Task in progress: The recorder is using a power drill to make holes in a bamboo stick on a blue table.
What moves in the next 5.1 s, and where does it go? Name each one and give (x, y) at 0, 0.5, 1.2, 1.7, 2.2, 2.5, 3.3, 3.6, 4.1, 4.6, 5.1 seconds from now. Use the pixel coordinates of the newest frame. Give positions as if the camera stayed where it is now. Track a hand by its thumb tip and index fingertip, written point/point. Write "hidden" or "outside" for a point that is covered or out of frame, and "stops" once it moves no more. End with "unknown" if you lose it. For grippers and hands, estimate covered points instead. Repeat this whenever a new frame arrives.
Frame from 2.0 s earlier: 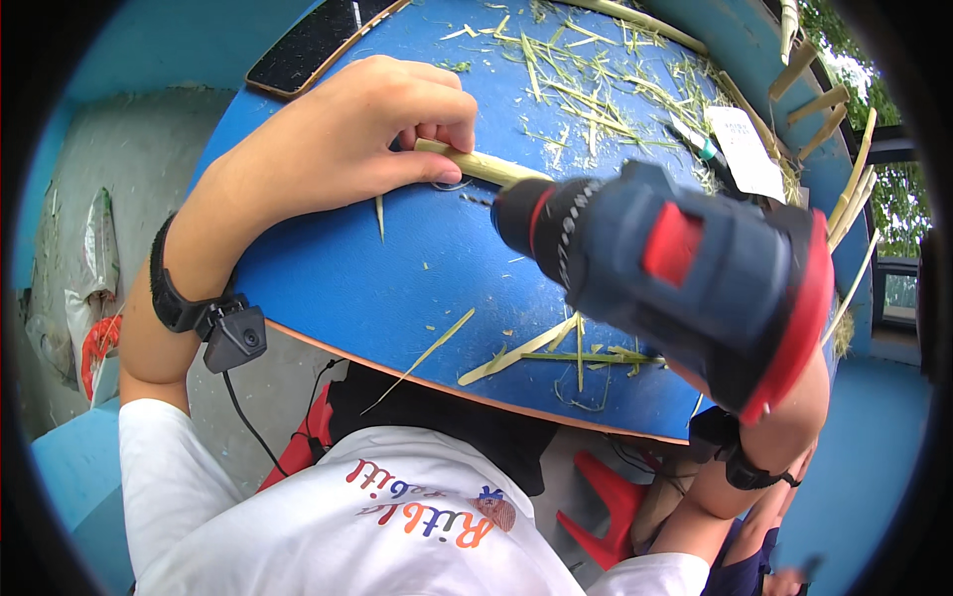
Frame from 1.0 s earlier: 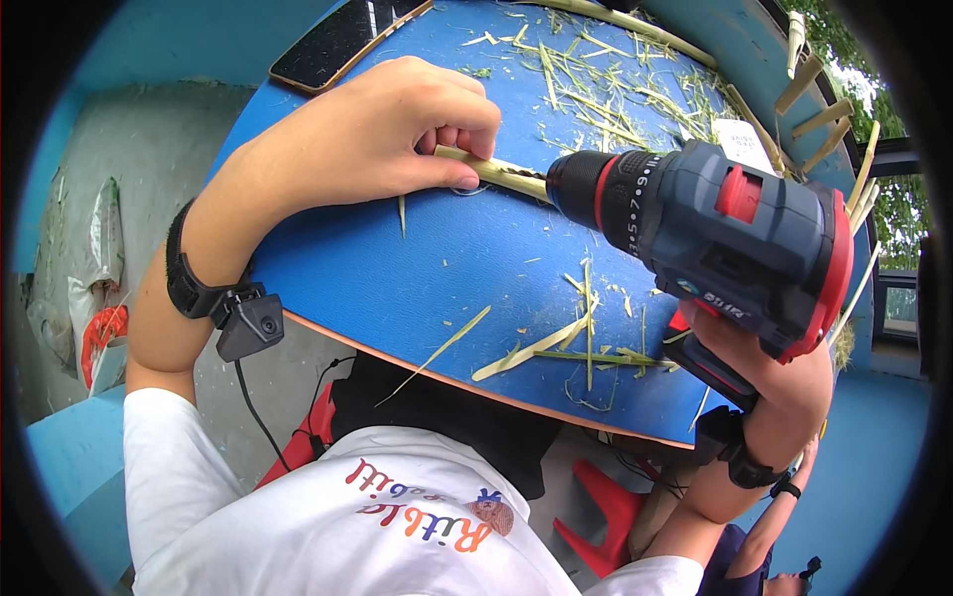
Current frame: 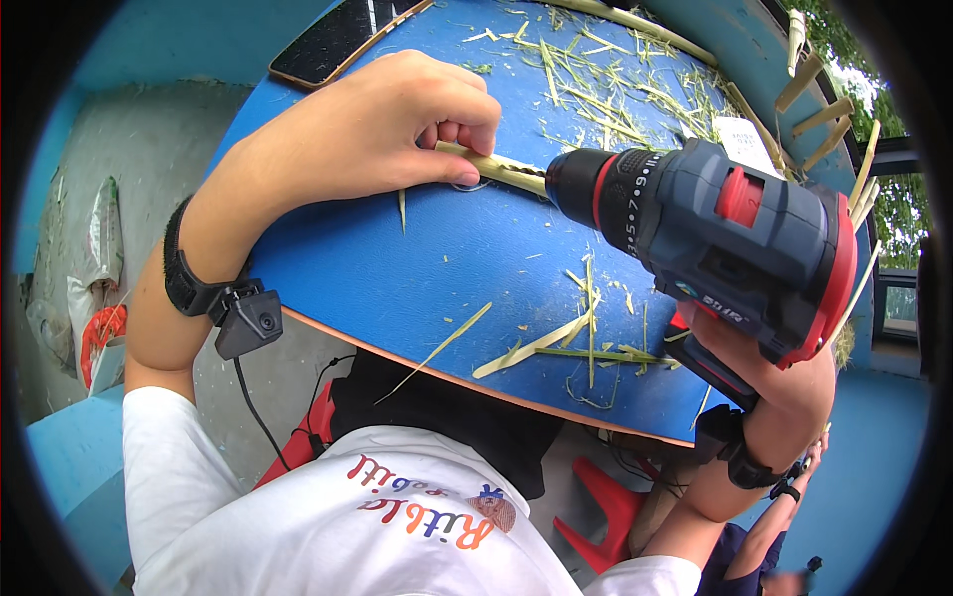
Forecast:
right hand: (687, 331)/(712, 254) (687, 333)/(715, 256) (694, 330)/(708, 261) (695, 333)/(714, 253) (699, 329)/(724, 239) (706, 319)/(737, 220) (714, 321)/(755, 209) (719, 319)/(765, 201) (704, 330)/(745, 220) (693, 342)/(734, 240) (693, 341)/(732, 248)

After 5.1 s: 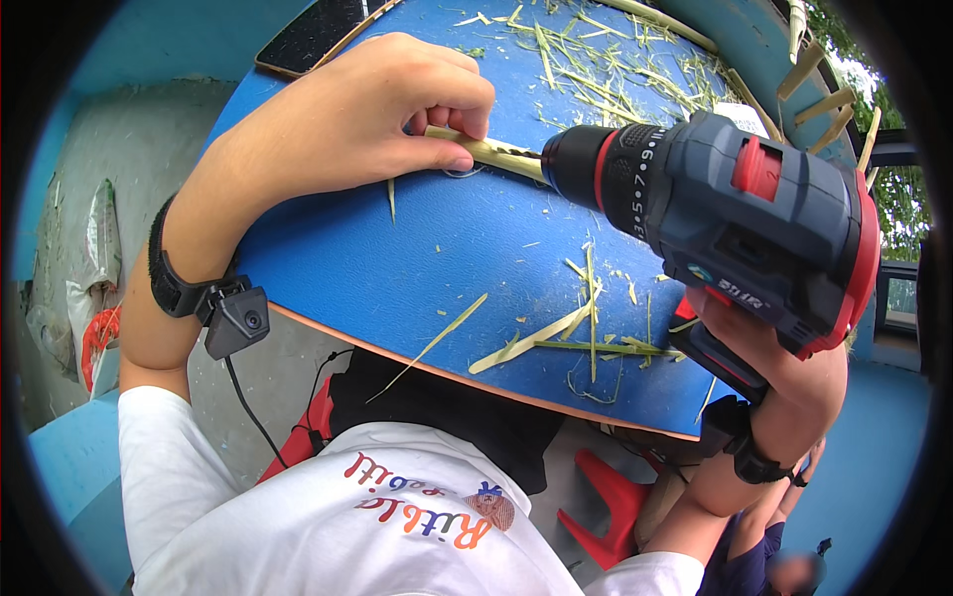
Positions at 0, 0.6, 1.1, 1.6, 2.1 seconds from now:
right hand: (697, 332)/(735, 239) (693, 328)/(726, 261) (698, 324)/(729, 250) (699, 324)/(728, 229) (707, 320)/(723, 270)

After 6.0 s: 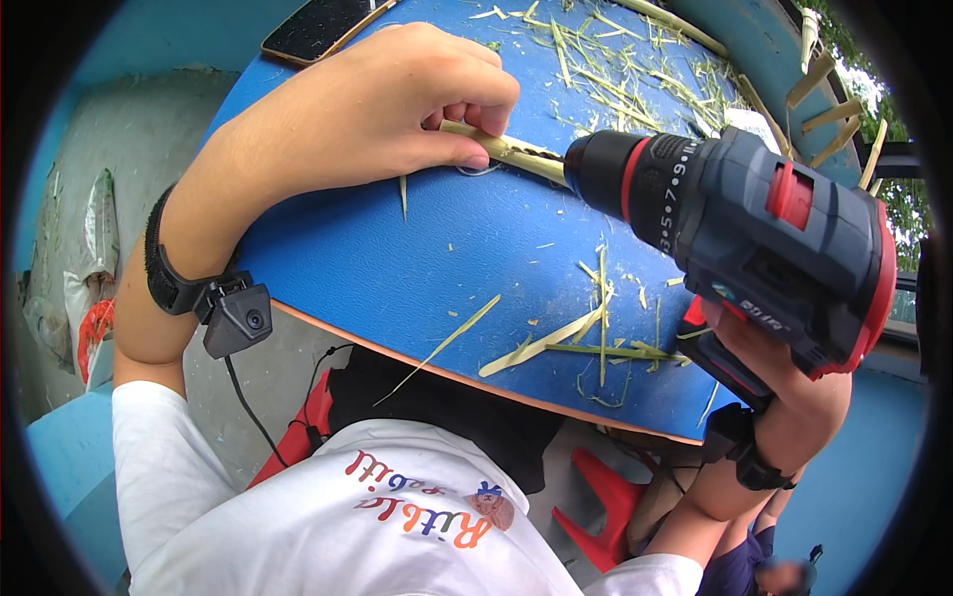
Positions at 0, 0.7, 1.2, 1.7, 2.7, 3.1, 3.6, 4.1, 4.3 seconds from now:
blue-gray and red cordless drill: (753, 241) (753, 252) (754, 254) (757, 258) (740, 255) (742, 255) (739, 256) (744, 256) (747, 255)
right hand: (715, 332)/(739, 274) (712, 326)/(744, 278) (719, 330)/(751, 274) (718, 338)/(746, 278) (726, 347)/(755, 289) (712, 342)/(730, 293) (709, 340)/(714, 306) (716, 337)/(739, 284) (727, 338)/(741, 303)

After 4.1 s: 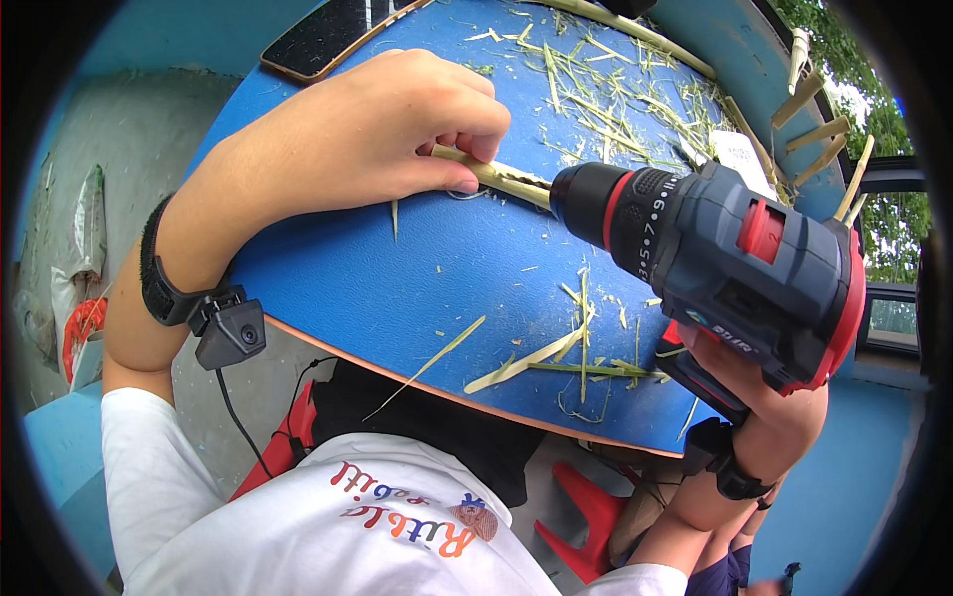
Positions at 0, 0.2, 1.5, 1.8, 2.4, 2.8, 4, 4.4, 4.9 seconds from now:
blue-gray and red cordless drill: (727, 270) (730, 269) (736, 261) (737, 263) (738, 259) (740, 256) (751, 272) (744, 265) (751, 269)
right hand: (697, 350)/(721, 298) (709, 351)/(723, 317) (699, 335)/(721, 273) (701, 336)/(726, 281) (695, 330)/(710, 276) (698, 329)/(712, 274) (711, 337)/(737, 287) (702, 345)/(719, 302) (707, 338)/(724, 291)

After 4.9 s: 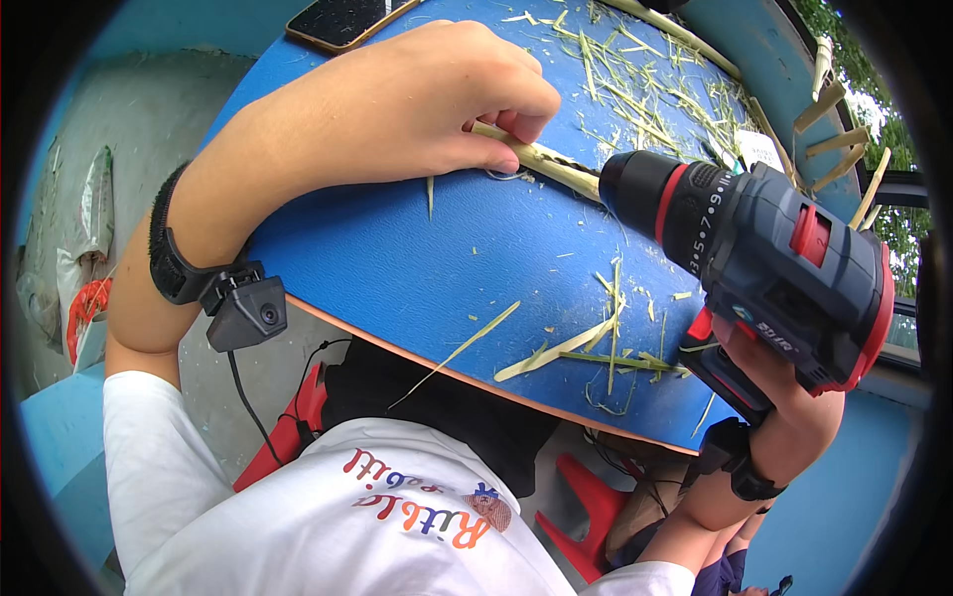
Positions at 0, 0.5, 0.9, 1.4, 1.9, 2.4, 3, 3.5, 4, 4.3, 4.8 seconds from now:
blue-gray and red cordless drill: (768, 270) (767, 263) (761, 263) (755, 263) (775, 266) (750, 265) (764, 265) (761, 235) (760, 243) (760, 211) (741, 214)
left hand: (514, 158)/(505, 131) (504, 152)/(495, 127) (498, 152)/(489, 128) (480, 151)/(468, 128) (529, 160)/(520, 131) (482, 152)/(472, 127) (515, 159)/(506, 135) (494, 143)/(488, 116) (510, 149)/(505, 123) (525, 127)/(528, 105) (476, 140)/(471, 113)
right hand: (722, 335)/(741, 290) (720, 333)/(747, 280) (710, 335)/(734, 283) (702, 335)/(725, 284) (742, 334)/(755, 302) (704, 336)/(722, 298) (719, 331)/(739, 284) (699, 311)/(722, 245) (709, 320)/(738, 260) (729, 281)/(754, 204) (697, 293)/(715, 174)

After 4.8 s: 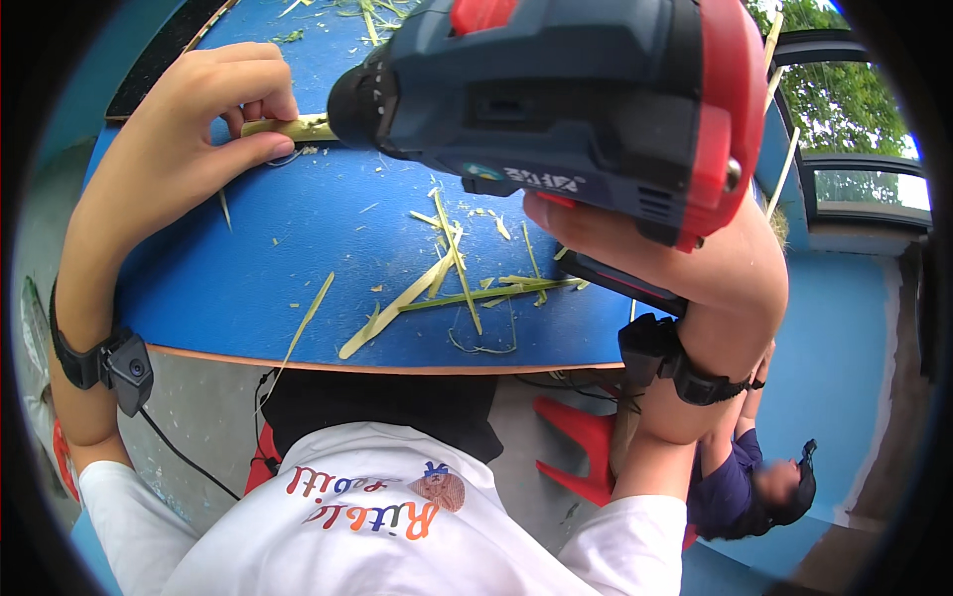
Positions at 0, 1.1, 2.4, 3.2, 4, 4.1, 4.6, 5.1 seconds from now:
blue-gray and red cordless drill: (573, 104) (607, 136) (635, 150) hidden hidden hidden hidden hidden
left hand: (280, 143)/(264, 121) (310, 143)/(296, 121) (335, 138)/(317, 120) (323, 155)/(307, 133) (319, 191)/(310, 164) (320, 193)/(310, 166) (313, 196)/(303, 171) (316, 188)/(305, 165)
right hand: (553, 206)/(525, 73) (589, 236)/(591, 167) (596, 238)/(611, 175) unknown

